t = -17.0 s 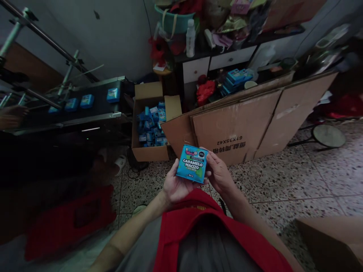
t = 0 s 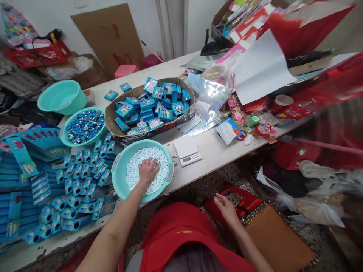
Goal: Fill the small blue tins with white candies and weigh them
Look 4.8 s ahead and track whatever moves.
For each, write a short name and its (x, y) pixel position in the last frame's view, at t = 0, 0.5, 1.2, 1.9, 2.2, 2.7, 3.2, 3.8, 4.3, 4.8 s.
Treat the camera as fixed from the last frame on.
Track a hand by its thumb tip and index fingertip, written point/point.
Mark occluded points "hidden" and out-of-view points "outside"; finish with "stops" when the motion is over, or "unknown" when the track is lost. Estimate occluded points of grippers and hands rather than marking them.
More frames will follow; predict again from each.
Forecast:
small blue candy tin: hidden hidden hidden (162, 119) (156, 158) (149, 166) (148, 165) (147, 166) (147, 166) (156, 160)
handful of white candies: hidden hidden hidden (141, 172) (133, 168) (130, 161) (130, 165) (130, 166) hidden hidden
left hand: (156, 164)/(156, 160) (152, 161)/(151, 160) (155, 169)/(156, 166) (133, 164)/(142, 164) (129, 157)/(133, 161) (123, 149)/(128, 154) (122, 152)/(128, 156) (123, 153)/(128, 156) (120, 157)/(130, 157) (160, 163)/(160, 161)
right hand: (213, 198)/(213, 195) (185, 153)/(184, 150) (169, 126)/(167, 118) (163, 118)/(161, 118) (151, 162)/(154, 155) (143, 172)/(143, 164) (142, 173)/(143, 164) (141, 172)/(142, 163) (143, 172)/(145, 162) (151, 166)/(154, 156)

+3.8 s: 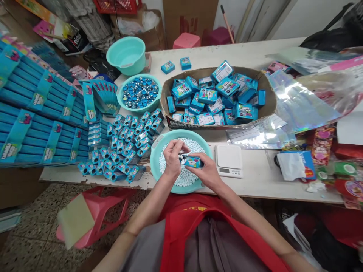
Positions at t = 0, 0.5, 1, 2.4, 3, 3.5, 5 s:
small blue candy tin: (193, 162) (192, 161) (204, 160) (193, 163) (192, 164) (193, 163) (237, 152)
left hand: (181, 141)/(182, 145) (172, 141)/(178, 144) (195, 158)/(194, 155) (180, 142)/(179, 146) (182, 140)/(182, 147) (177, 140)/(176, 145) (205, 121)/(204, 112)
right hand: (187, 166)/(189, 156) (189, 166)/(191, 156) (199, 164)/(203, 155) (187, 166)/(189, 157) (188, 168)/(189, 157) (191, 168)/(192, 158) (246, 156)/(260, 147)

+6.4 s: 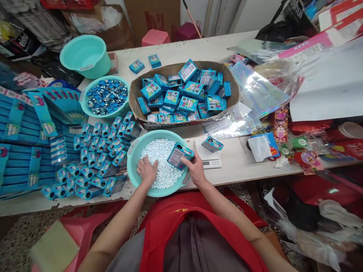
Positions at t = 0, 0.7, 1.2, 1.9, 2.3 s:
small blue candy tin: (180, 156) (184, 159) (171, 163) (171, 159) (168, 160)
left hand: (156, 159)/(148, 156) (161, 151)/(161, 154) (152, 143)/(153, 148) (153, 140)/(153, 144) (154, 139)/(156, 143)
right hand: (182, 158)/(185, 153) (180, 161)/(185, 153) (165, 167)/(168, 159) (164, 164)/(166, 156) (163, 163)/(165, 154)

